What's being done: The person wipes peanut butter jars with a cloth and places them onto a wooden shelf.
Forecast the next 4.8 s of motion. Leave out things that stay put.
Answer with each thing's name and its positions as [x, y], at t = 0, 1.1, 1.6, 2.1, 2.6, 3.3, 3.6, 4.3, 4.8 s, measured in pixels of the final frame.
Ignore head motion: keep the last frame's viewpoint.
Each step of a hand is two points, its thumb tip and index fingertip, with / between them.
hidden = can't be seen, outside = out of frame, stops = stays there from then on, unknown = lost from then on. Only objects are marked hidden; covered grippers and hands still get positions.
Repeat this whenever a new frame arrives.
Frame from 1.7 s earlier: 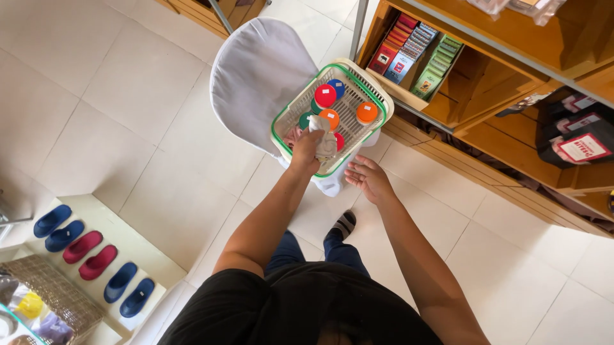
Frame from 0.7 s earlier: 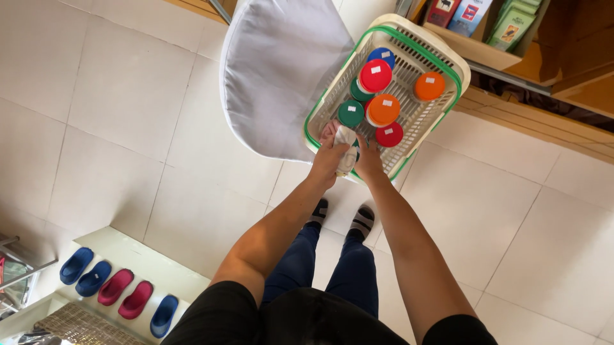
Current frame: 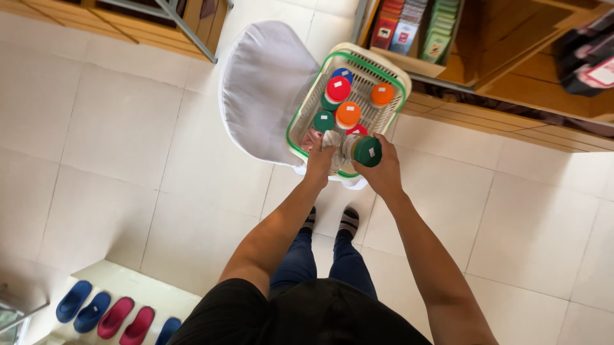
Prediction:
white cloth: [332, 146] outside outside outside outside outside outside outside hidden
green-lidded peanut butter jar: [362, 149] [602, 260] outside outside outside outside outside hidden hidden
left hand: [333, 146]/[329, 135] outside outside outside outside outside outside outside unknown
right hand: [352, 163]/[374, 134] [544, 267]/outside [593, 208]/outside outside outside outside outside unknown

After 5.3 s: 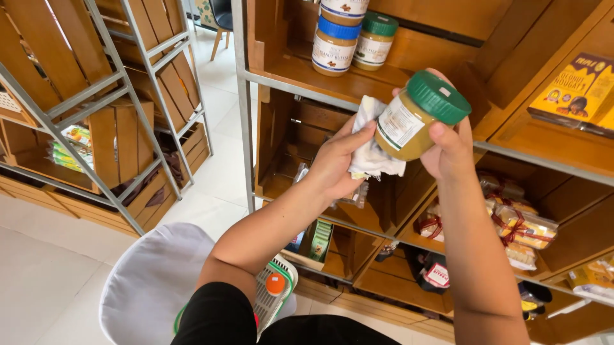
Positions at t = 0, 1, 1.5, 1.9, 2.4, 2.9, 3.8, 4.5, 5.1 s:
white cloth: [372, 146] [366, 75] [365, 70] [356, 80] [353, 114] [335, 165] [306, 317] [216, 309] [193, 306]
green-lidded peanut butter jar: [419, 116] [400, 14] outside outside [389, 4] hidden hidden hidden hidden
left hand: [369, 126]/[373, 106] [365, 67]/[360, 48] [365, 63]/[362, 45] [355, 75]/[350, 54] [350, 108]/[351, 86] [330, 160]/[336, 136] [307, 304]/[307, 292] [213, 303]/[207, 291] [195, 296]/[196, 286]
right hand: [430, 122]/[435, 69] [400, 10]/[405, 2] outside [385, 14]/outside [387, 49]/[402, 28] [402, 88]/[410, 66] [326, 306]/[327, 294] [275, 318]/[278, 310] [232, 313]/[250, 304]

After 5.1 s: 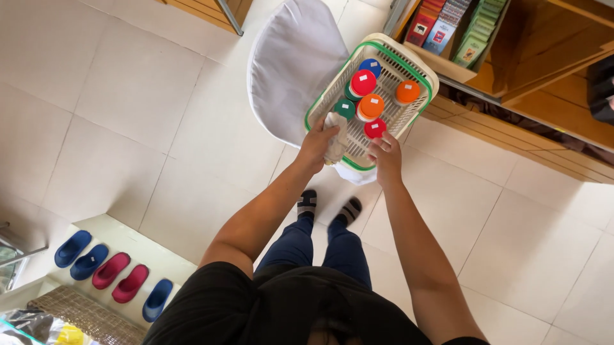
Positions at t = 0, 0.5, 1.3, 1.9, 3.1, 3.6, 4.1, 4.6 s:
orange-lidded peanut butter jar: [370, 107] [369, 105] [375, 102] [374, 111] [390, 110] stops
left hand: [339, 127]/[334, 114] [341, 118]/[338, 111] [333, 123]/[330, 116] [332, 125]/[329, 117] [324, 132]/[320, 126] [333, 134]/[330, 128] [332, 136]/[328, 130] [336, 129]/[338, 125]
right hand: [370, 143]/[385, 133] [358, 118]/[384, 104] [360, 106]/[387, 93] [364, 120]/[385, 103] [365, 128]/[378, 111] [361, 131]/[382, 114] [358, 137]/[378, 122] [369, 147]/[402, 128]

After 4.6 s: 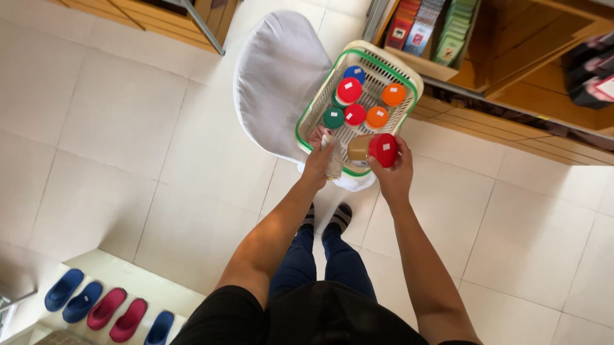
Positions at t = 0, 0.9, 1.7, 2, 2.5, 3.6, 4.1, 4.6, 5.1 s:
white cloth: [332, 156] [417, 124] outside outside hidden hidden outside [496, 104] [367, 123]
red-lidded peanut butter jar: [373, 149] [439, 203] outside outside hidden hidden hidden hidden hidden
left hand: [330, 144]/[331, 141] [428, 146]/[441, 108] outside outside unknown
right hand: [365, 161]/[396, 139] [390, 198]/[459, 168] outside outside unknown

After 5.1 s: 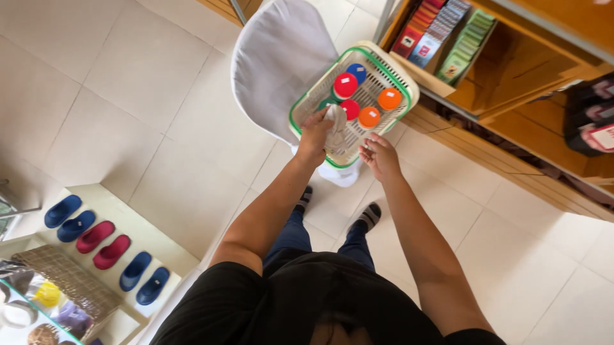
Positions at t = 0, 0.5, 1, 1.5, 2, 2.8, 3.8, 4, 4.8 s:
white cloth: [335, 125] [319, 136] [304, 139] [303, 110] [320, 129] [413, 188] outside outside hidden
red-lidded peanut butter jar: [344, 86] [344, 86] [340, 81] [329, 105] [346, 133] [458, 213] outside outside hidden
left hand: [331, 121]/[328, 105] [318, 131]/[320, 118] [304, 134]/[307, 124] [303, 124]/[312, 110] [315, 128]/[326, 127] [421, 200]/[432, 171] outside outside unknown
right hand: [369, 141]/[373, 134] [341, 125]/[359, 118] [331, 93]/[353, 65] [321, 116]/[341, 92] [325, 147]/[361, 119] [424, 209]/[492, 196] outside outside unknown

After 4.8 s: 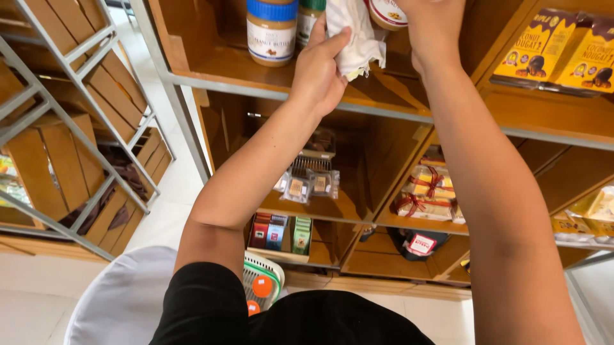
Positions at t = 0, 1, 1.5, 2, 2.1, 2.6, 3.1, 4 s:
white cloth: [355, 36] [340, 70] [277, 212] [218, 287] [207, 290] [119, 315] [108, 307] [166, 314]
left hand: [345, 35]/[341, 8] [328, 76]/[329, 47] [267, 218]/[262, 195] [207, 294]/[193, 275] [196, 298]/[183, 279] [105, 326]/[107, 299] [96, 308]/[99, 288] [160, 313]/[161, 296]
right hand: outside [383, 14]/outside [349, 209]/[355, 177] [324, 274]/[327, 253] [316, 281]/[319, 260] [248, 303]/[252, 285] [199, 312]/[214, 298] [213, 326]/[222, 316]

